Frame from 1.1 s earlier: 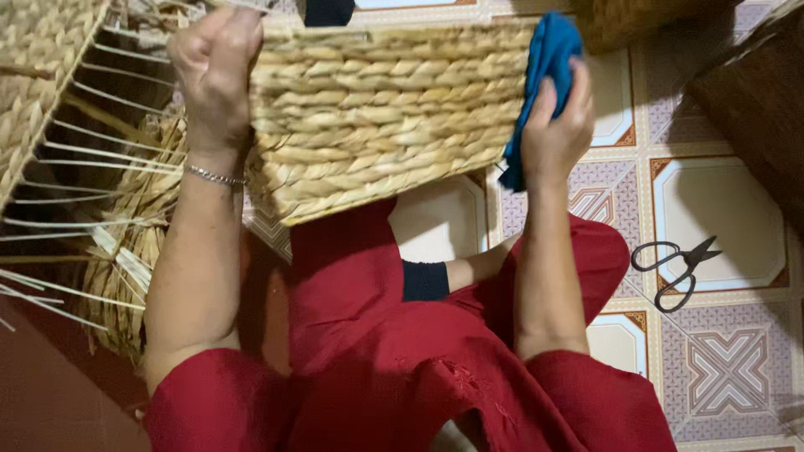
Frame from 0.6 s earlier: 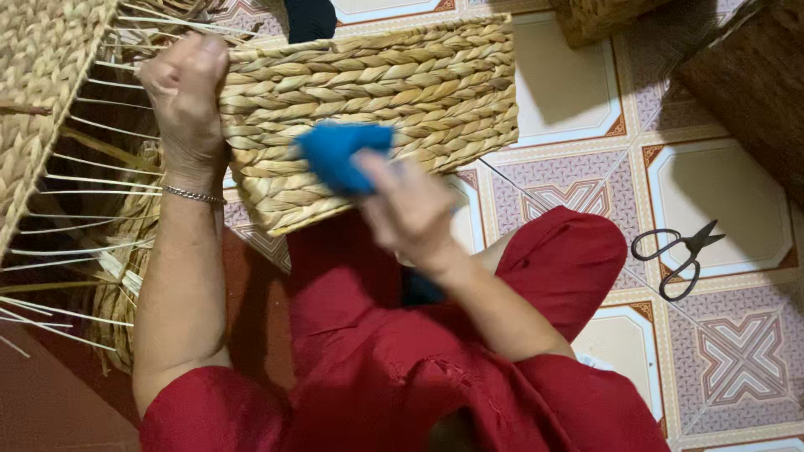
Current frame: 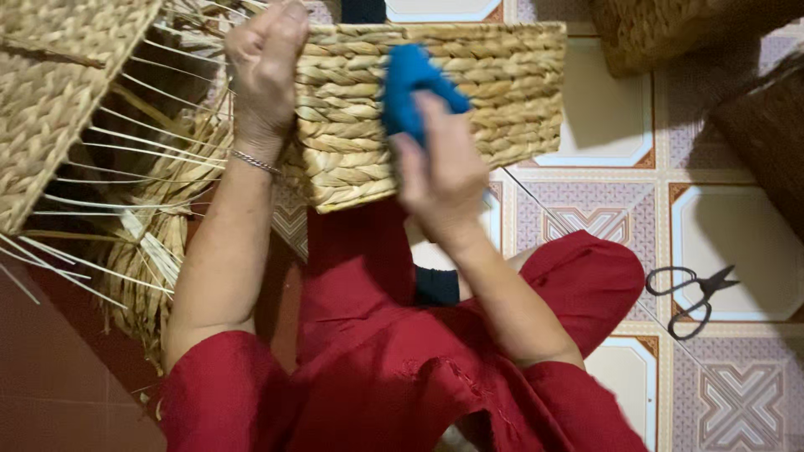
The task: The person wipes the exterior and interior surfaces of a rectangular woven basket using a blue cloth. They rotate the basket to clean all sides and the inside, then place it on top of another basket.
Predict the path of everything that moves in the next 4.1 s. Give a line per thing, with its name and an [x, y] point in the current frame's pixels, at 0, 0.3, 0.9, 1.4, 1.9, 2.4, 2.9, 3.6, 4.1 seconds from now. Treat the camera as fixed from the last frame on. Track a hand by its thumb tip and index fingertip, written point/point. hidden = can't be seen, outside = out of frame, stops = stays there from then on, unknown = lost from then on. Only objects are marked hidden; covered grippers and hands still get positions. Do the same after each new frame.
rectangular woven basket: [425, 110] [425, 108] [427, 138] [533, 141] [503, 163] [512, 172] [517, 172] [526, 179] [535, 158]
blue cloth: [417, 90] [341, 103] [563, 149] [664, 185] [640, 196] [535, 224] [476, 232] [551, 214] [447, 224]
left hand: [286, 16]/[282, 66] [295, 19]/[288, 68] [298, 62]/[283, 104] [463, 188]/[437, 176] [438, 254]/[433, 240] [441, 263]/[435, 240] [442, 260]/[441, 247] [450, 249]/[422, 192] [461, 233]/[431, 184]
right hand: [404, 140]/[427, 101] [359, 146]/[358, 105] [578, 118]/[576, 105] [683, 160]/[694, 149] [628, 210]/[666, 197] [525, 249]/[537, 230] [471, 257]/[484, 232] [540, 238]/[556, 217] [445, 260]/[446, 221]

